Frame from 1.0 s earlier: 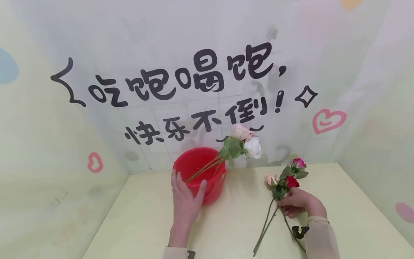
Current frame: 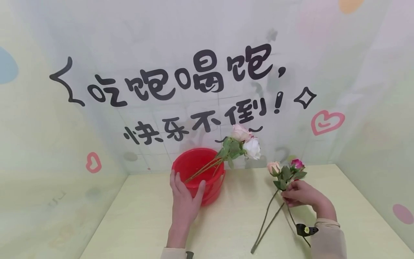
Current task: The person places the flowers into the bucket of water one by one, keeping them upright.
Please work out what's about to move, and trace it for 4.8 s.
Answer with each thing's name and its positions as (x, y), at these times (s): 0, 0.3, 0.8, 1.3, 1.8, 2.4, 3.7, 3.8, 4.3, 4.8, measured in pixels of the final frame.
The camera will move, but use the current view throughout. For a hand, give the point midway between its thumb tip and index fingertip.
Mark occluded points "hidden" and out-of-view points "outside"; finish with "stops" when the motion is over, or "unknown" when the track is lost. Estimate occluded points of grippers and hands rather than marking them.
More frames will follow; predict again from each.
peach rose: (274, 168) (283, 152) (306, 138) (318, 126) (311, 117) (280, 115) (242, 131) (240, 133) (236, 137) (233, 136)
right hand: (279, 196) (277, 182) (284, 164) (281, 148) (270, 134) (243, 133) (217, 151) (216, 153) (215, 157) (211, 157)

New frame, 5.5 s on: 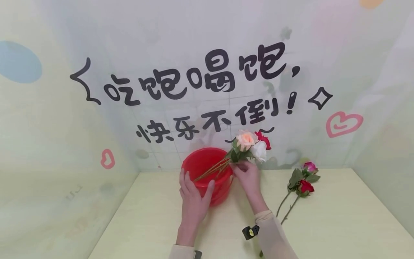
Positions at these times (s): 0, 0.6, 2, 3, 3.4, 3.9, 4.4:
dark red rose: (307, 187) (307, 187) (307, 187) (306, 185) (316, 166) (328, 159) (350, 145)
right hand: (225, 163) (233, 166) (293, 193) (292, 196) (300, 178) (306, 169) (318, 152)

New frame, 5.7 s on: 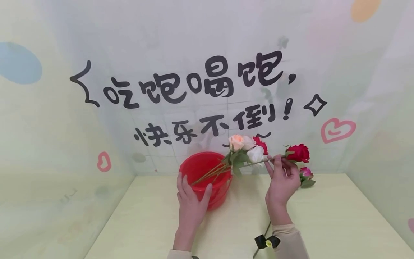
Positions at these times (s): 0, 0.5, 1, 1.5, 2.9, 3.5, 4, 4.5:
dark red rose: (299, 153) (284, 155) (262, 159) (251, 163) (245, 165) stops
right hand: (272, 156) (259, 159) (241, 164) (231, 168) (225, 173) (240, 184) (273, 182) (284, 192)

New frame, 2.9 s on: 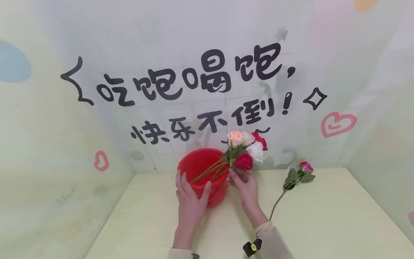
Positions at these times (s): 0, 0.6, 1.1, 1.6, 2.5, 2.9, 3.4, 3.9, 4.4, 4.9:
magenta rose: (305, 167) (305, 167) (305, 167) (306, 167) (312, 163) (328, 148) (369, 128) (381, 114) (391, 129) (332, 123)
right hand: (224, 170) (239, 181) (273, 178) (284, 188) (284, 187) (291, 174) (306, 156) (301, 147) (296, 142) (256, 148)

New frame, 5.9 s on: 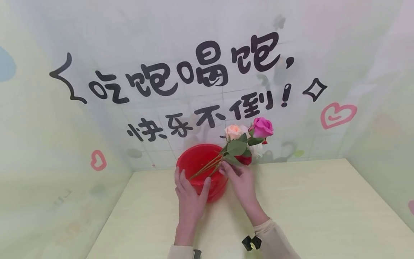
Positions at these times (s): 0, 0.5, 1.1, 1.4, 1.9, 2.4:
magenta rose: (262, 128) (269, 136) (261, 134) (266, 134) (273, 137) (275, 141)
right hand: (216, 162) (217, 162) (214, 163) (218, 162) (223, 161) (222, 169)

